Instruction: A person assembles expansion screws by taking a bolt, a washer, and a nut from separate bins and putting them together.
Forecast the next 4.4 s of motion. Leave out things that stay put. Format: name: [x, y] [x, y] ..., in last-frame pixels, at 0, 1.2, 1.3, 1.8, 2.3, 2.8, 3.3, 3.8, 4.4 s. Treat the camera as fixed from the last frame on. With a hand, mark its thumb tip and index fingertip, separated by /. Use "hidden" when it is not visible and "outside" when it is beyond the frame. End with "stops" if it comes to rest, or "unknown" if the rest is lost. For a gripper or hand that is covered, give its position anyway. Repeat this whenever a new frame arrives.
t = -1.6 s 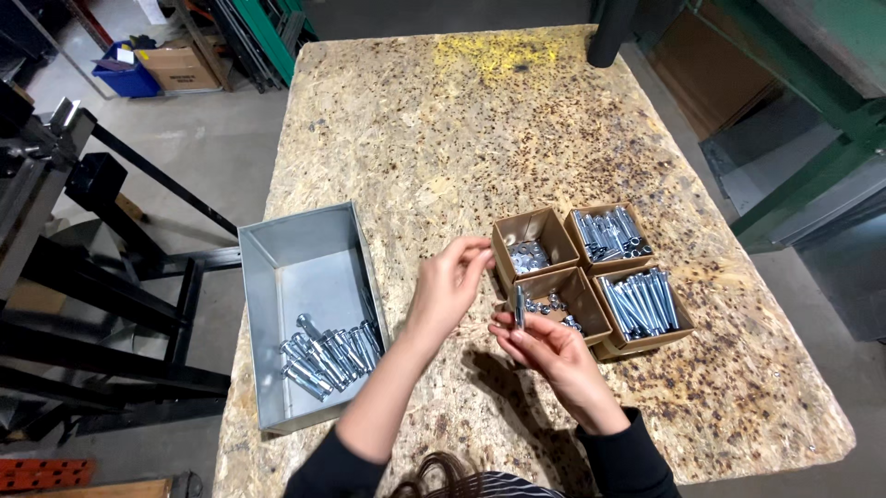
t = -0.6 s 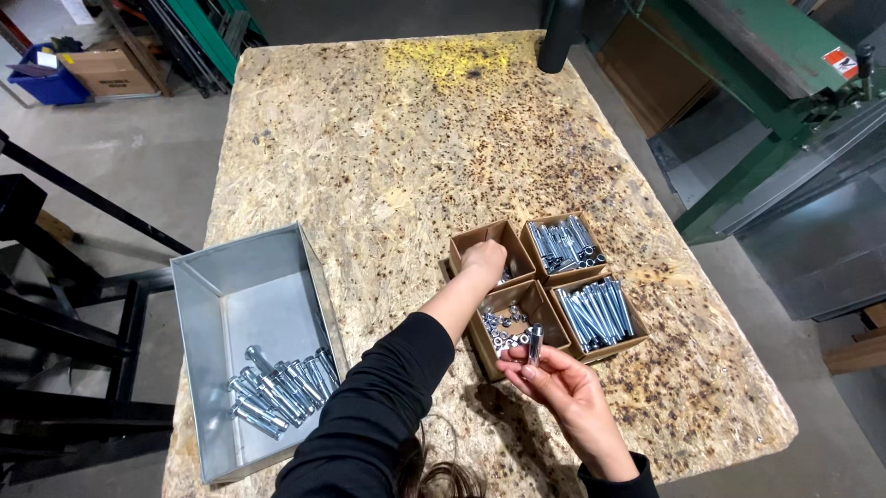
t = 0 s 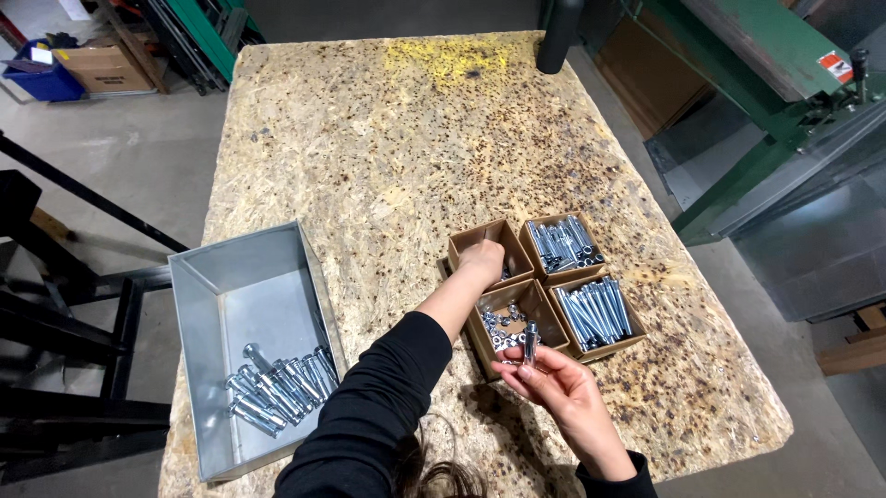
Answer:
steel bolt with expansion sleeve: [530, 343] [441, 372] [444, 370] [466, 361] [491, 362] [495, 363] [493, 354] [491, 348] [456, 335]
flat steel washer: hidden hidden hidden [464, 345] [491, 344] [494, 344] [492, 336] [490, 328] [451, 317]
left hand: [484, 270]/[492, 268] [431, 368]/[442, 343] [433, 370]/[440, 343] [431, 340]/[435, 317] [544, 335]/[551, 324] [520, 325]/[524, 331] [513, 336]/[517, 336] [548, 318]/[549, 327] [411, 325]/[413, 306]
right hand: [523, 373]/[509, 351] [444, 399]/[431, 365] [447, 397]/[435, 364] [462, 391]/[447, 367] [485, 398]/[469, 368] [487, 394]/[469, 371] [485, 385]/[467, 362] [484, 380]/[466, 354] [455, 367]/[437, 345]

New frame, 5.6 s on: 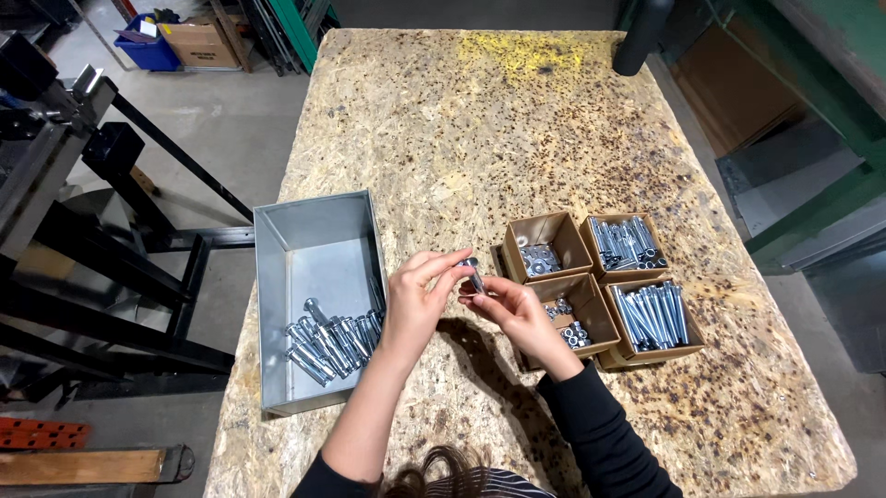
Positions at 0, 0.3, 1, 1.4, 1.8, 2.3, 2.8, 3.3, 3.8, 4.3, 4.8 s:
left hand: [467, 274]/[471, 257] [468, 270]/[471, 253] [463, 273]/[476, 252] [459, 273]/[483, 259] [461, 279]/[469, 268] [466, 281]/[477, 268] [471, 272]/[489, 266] [469, 274]/[481, 246] [467, 268]/[464, 250] [472, 278]/[460, 253] [483, 290]/[464, 268]

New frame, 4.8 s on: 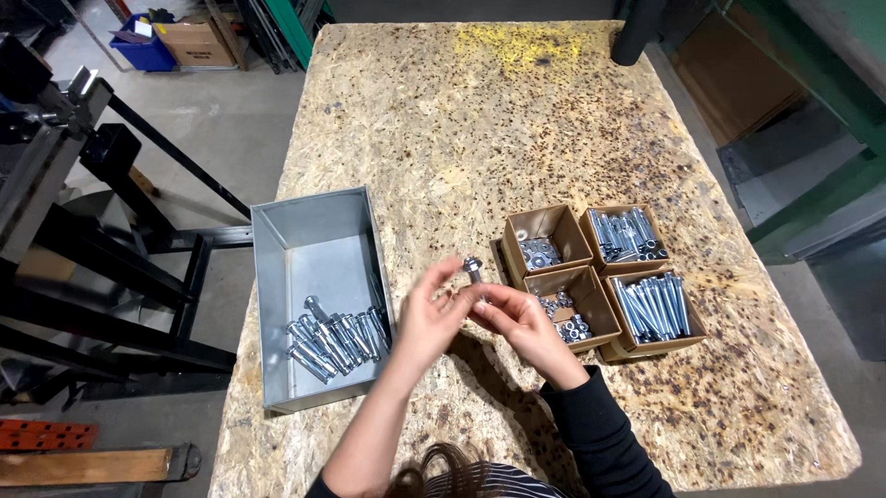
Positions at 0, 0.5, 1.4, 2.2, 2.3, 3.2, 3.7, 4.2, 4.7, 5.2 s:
steel bolt with expansion sleeve: [476, 281] [342, 281] [339, 310] hidden hidden [331, 313] stops
flat steel washer: [472, 266] [345, 270] [348, 304] hidden hidden [345, 302] stops
steel hex nut: [472, 263] [345, 267] [349, 301] hidden hidden [346, 300] stops
long steel bolt: hidden hidden hidden hidden hidden [669, 296] [463, 290] [429, 272] [432, 278] [440, 276]
left hand: [482, 284]/[463, 263] [356, 288]/[344, 297] [332, 310]/[329, 317] [342, 285]/[335, 279] [362, 281]/[361, 272] [461, 301]/[467, 292] [444, 287]/[484, 301] [425, 280]/[446, 286] [422, 286]/[444, 299] [429, 284]/[450, 300]
right hand: [476, 303]/[463, 285] [478, 310]/[468, 292] [496, 298]/[485, 291] [650, 280]/[663, 270] [648, 285]/[659, 272] [653, 282]/[655, 261] [472, 322]/[437, 314] [597, 240]/[609, 212] [618, 228]/[628, 217] [627, 234]/[642, 230]

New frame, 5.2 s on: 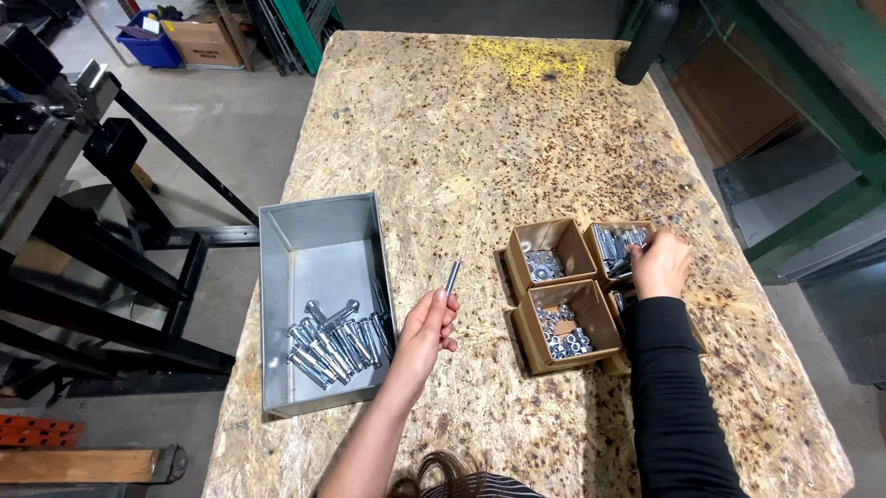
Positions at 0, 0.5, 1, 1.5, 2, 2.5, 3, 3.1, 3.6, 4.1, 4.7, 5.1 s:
long steel bolt: [450, 284] [472, 292] [480, 311] [492, 319] [484, 306] [452, 284] [450, 281] [453, 281] [451, 280] [461, 280] [487, 297] [492, 302]
steel expansion sleeve: hidden [615, 245] [536, 289] [500, 315] [486, 305] [454, 281] [450, 280] [453, 279] [451, 278] [461, 279] [487, 296] [493, 301]
left hand: [439, 291]/[459, 308] [461, 301]/[476, 303] [478, 318]/[486, 310] [493, 326]/[491, 306] [468, 318]/[485, 306] [438, 304]/[458, 290] [442, 306]/[455, 290] [444, 307]/[455, 289] [443, 305]/[448, 286] [451, 306]/[456, 287] [477, 321]/[480, 298] [482, 324]/[488, 301]
right hand: [632, 250]/[646, 247] [641, 237]/[652, 230] [552, 284]/[556, 268] [508, 309]/[513, 281] [490, 300]/[495, 270] [553, 318]/[563, 305] [564, 271]/[567, 268] [555, 255]/[559, 248] [535, 271]/[533, 264] [544, 259]/[544, 256] [528, 276]/[524, 264] [517, 289]/[518, 278]

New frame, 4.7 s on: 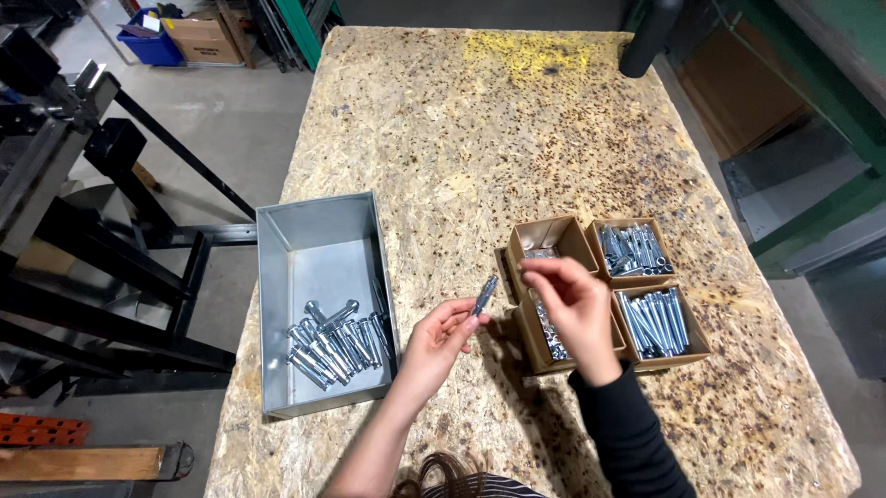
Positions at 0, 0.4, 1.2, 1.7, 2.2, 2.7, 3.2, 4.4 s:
flat steel washer: hidden [511, 280] [490, 281] [488, 277] [482, 272] [482, 271] [482, 273] [494, 285]
right hand: [526, 276]/[521, 264] [515, 290]/[516, 279] [533, 291]/[527, 274] [563, 336]/[560, 316] [552, 330]/[551, 319] [552, 333]/[555, 326] [551, 320]/[554, 313] [518, 272]/[516, 253]

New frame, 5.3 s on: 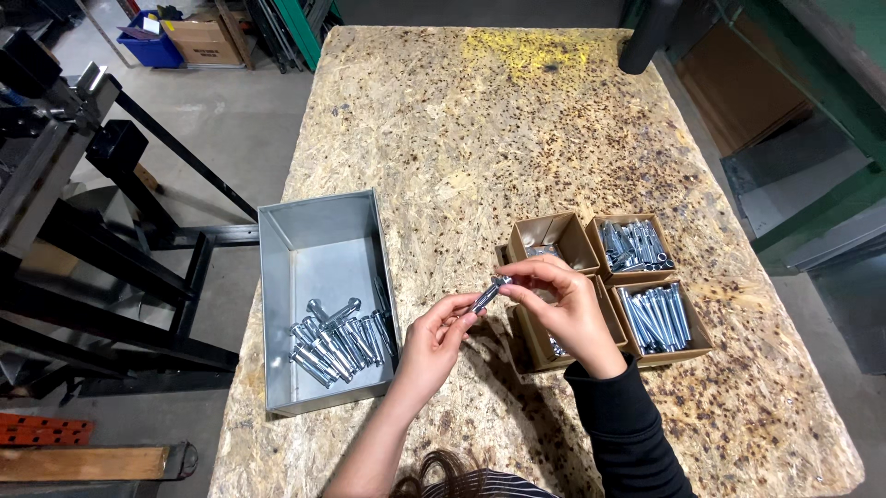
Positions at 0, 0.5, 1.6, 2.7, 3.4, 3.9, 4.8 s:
right hand: [497, 292]/[497, 272] [500, 298]/[504, 285] [512, 289]/[505, 283] [501, 288]/[495, 279] [500, 285]/[502, 284] [506, 287]/[504, 280] [506, 288]/[506, 287]

